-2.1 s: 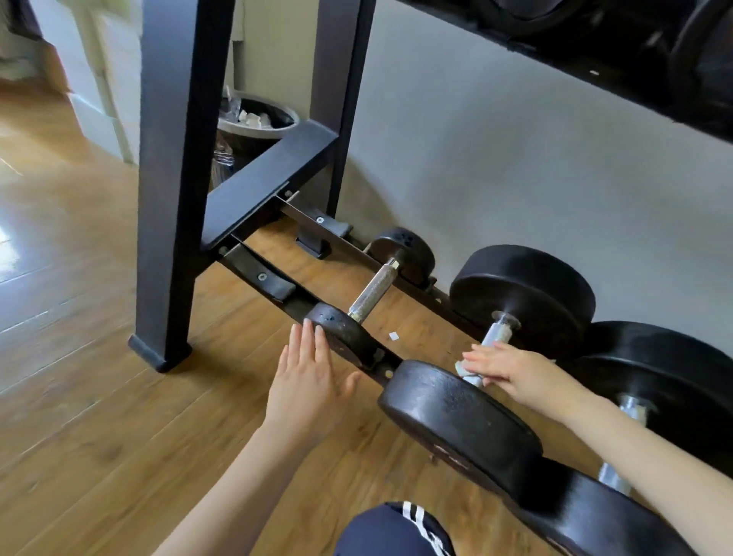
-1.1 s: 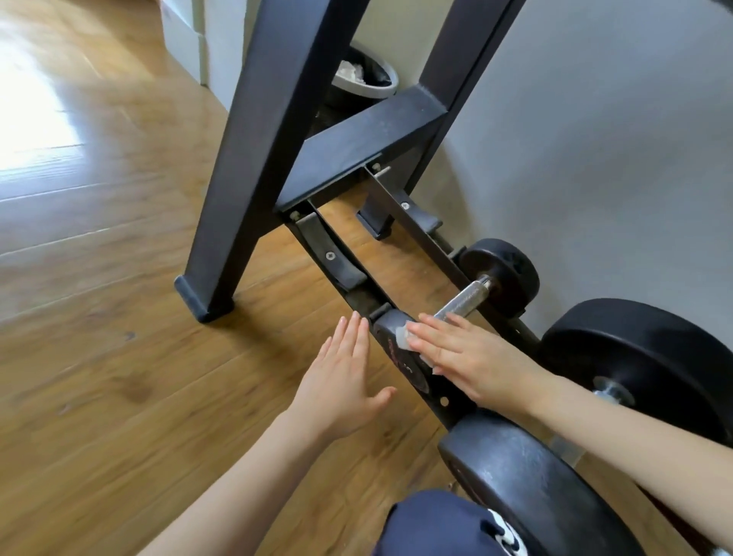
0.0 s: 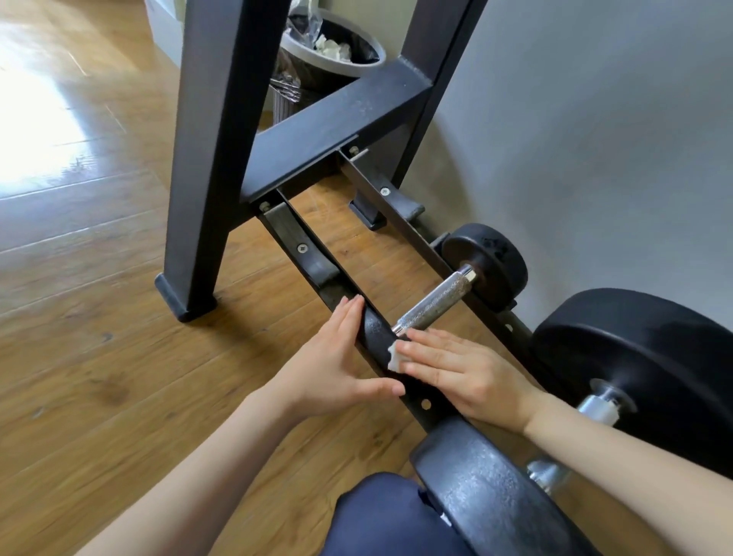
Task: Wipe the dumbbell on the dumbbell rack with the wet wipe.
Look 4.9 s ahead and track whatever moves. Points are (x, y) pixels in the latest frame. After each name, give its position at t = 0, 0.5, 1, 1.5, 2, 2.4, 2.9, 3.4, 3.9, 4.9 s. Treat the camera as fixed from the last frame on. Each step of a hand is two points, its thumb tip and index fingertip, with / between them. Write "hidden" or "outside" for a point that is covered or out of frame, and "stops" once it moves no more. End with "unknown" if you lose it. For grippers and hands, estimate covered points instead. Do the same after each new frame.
small white wet wipe: (396, 357) (494, 241) (510, 254) (498, 240) (508, 245) (356, 323) (403, 308) (401, 307) (399, 307) (411, 294)
left hand: (404, 386)/(363, 285) (414, 349)/(367, 274) (409, 345)/(365, 271) (411, 346)/(366, 272) (409, 350)/(369, 275) (394, 376)/(364, 284) (414, 361)/(353, 279) stops
right hand: (428, 364)/(399, 344) (497, 279)/(504, 240) (501, 286)/(514, 245) (497, 281)/(503, 235) (517, 277)/(508, 239) (396, 341)/(358, 313) (444, 333)/(406, 295) (416, 341)/(385, 317) (438, 327)/(401, 301) (450, 327)/(414, 283)

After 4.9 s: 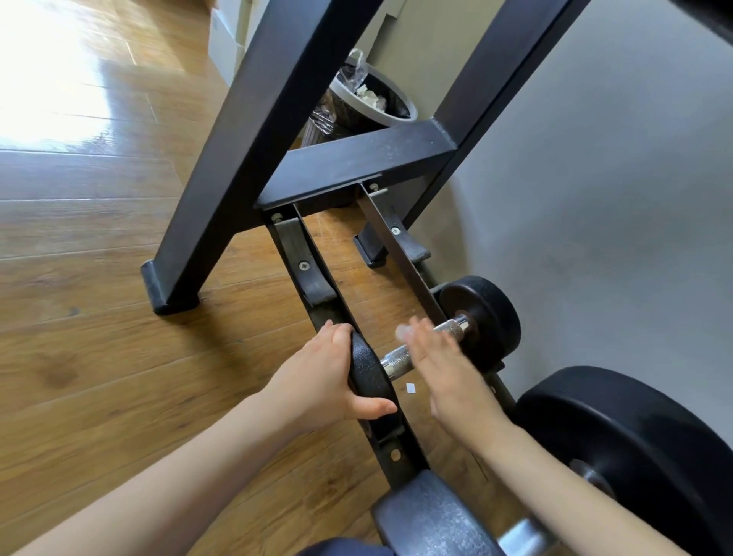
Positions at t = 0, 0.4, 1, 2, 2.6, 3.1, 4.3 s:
small white wet wipe: (403, 334) (385, 346) (416, 347) (394, 349) (430, 327) (423, 332) (430, 353)
right hand: (436, 376)/(409, 323) (403, 385)/(386, 347) (408, 356)/(396, 317) (395, 364)/(374, 352) (428, 347)/(407, 338) (422, 351)/(405, 337) (433, 347)/(425, 343)

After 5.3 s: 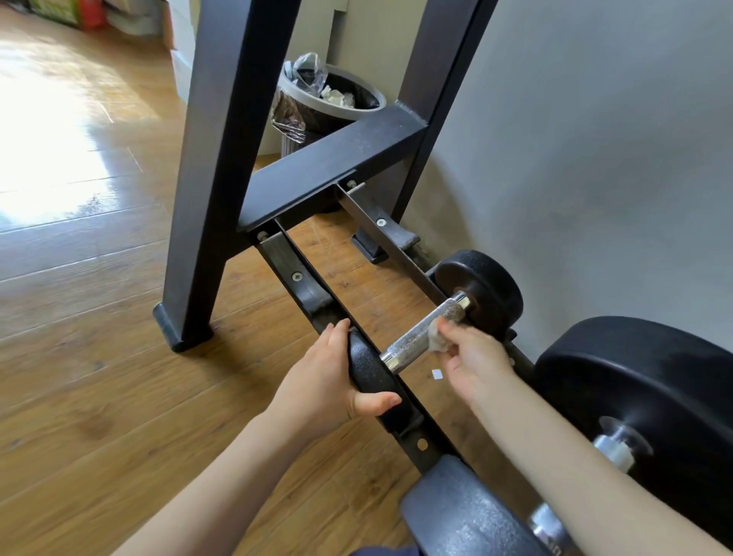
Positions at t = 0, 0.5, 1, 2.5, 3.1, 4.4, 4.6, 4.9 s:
small white wet wipe: (438, 336) (437, 338) (430, 343) hidden hidden hidden (381, 346) (399, 331)
right hand: (434, 320)/(433, 318) (428, 326)/(430, 321) (424, 327)/(427, 323) (402, 371)/(376, 346) (410, 383)/(382, 349) (405, 375)/(380, 351) (406, 370)/(380, 340) (409, 385)/(382, 355)

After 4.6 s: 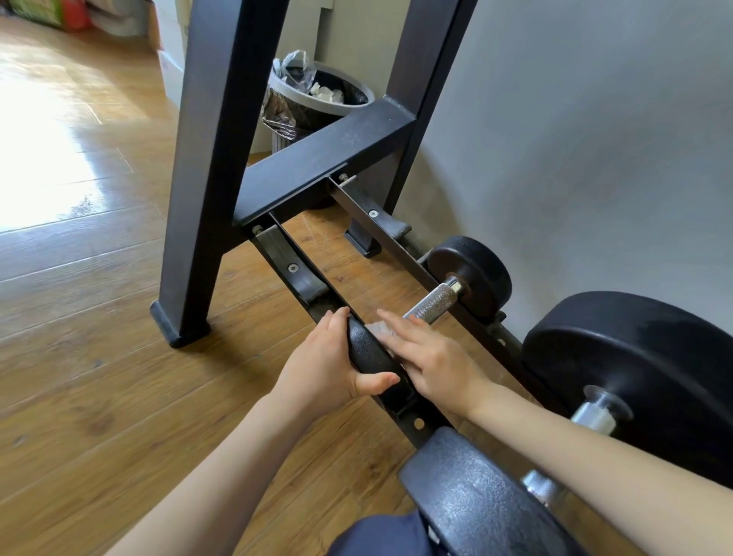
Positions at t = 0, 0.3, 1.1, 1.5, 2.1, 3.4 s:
small white wet wipe: (377, 329) (393, 314) (434, 278) (437, 279) (384, 322) hidden
right hand: (401, 351)/(376, 323) (405, 365)/(378, 338) (458, 323)/(438, 278) (460, 309)/(440, 267) (426, 342)/(387, 312) unknown

